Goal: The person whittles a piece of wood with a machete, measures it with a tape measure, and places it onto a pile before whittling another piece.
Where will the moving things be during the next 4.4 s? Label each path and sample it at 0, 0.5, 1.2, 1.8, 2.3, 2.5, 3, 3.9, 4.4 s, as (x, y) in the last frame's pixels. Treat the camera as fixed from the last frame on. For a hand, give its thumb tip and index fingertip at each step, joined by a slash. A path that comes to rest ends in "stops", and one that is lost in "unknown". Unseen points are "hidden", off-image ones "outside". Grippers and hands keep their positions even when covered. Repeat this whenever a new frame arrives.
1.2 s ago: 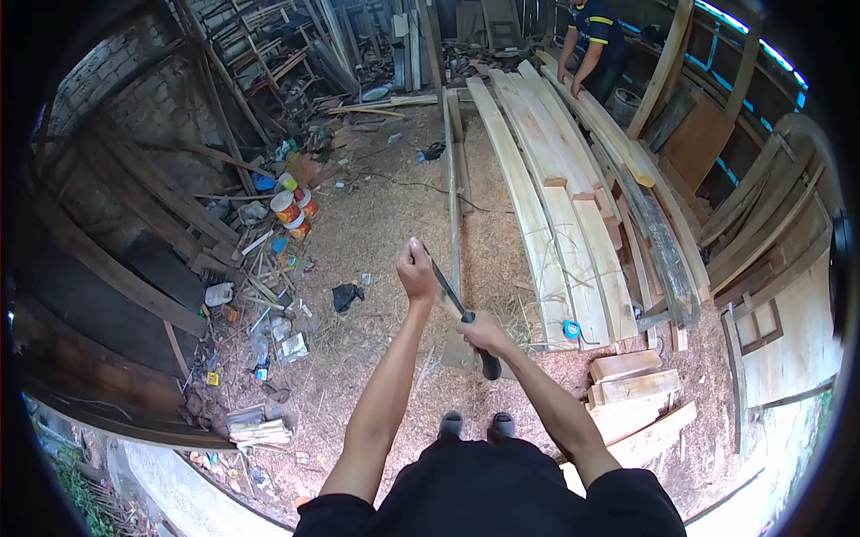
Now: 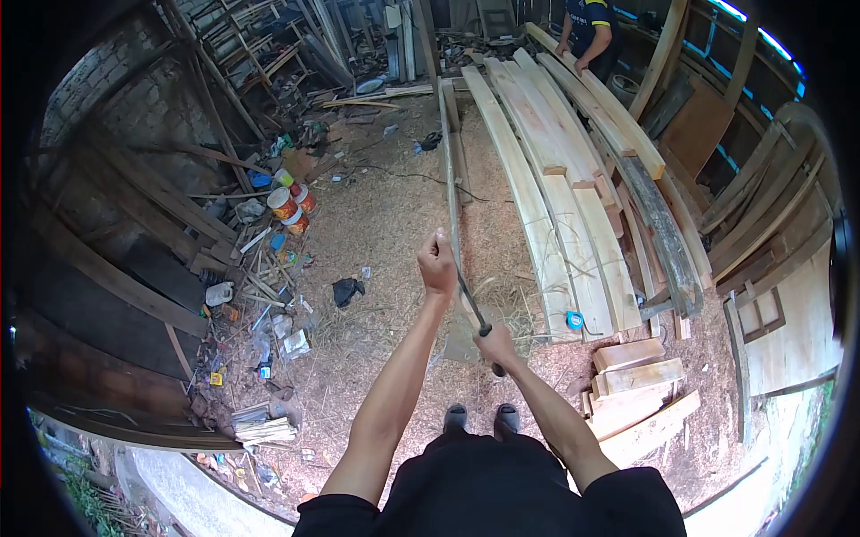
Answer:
thin pale wooden stick: (454, 285) (451, 281) (454, 287) (468, 285) (441, 283) (438, 288) (431, 285) (440, 288) (444, 286)
left hand: (437, 231)/(444, 252) (433, 230)/(441, 252) (430, 232)/(437, 253) (455, 225)/(459, 247) (413, 230)/(423, 252) (411, 234)/(420, 255) (407, 234)/(416, 253) (418, 237)/(427, 258) (422, 232)/(429, 254)

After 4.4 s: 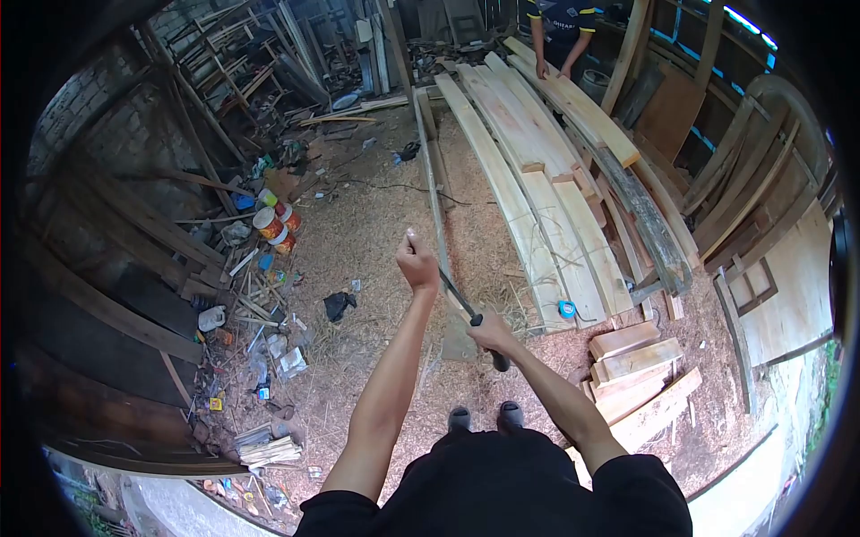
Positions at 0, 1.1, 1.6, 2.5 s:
machete with black handle: (464, 302) (485, 307) (472, 315) (469, 300)
left hand: (411, 230)/(420, 251) (424, 246)/(434, 258) (418, 246)/(428, 261) (422, 246)/(437, 268)

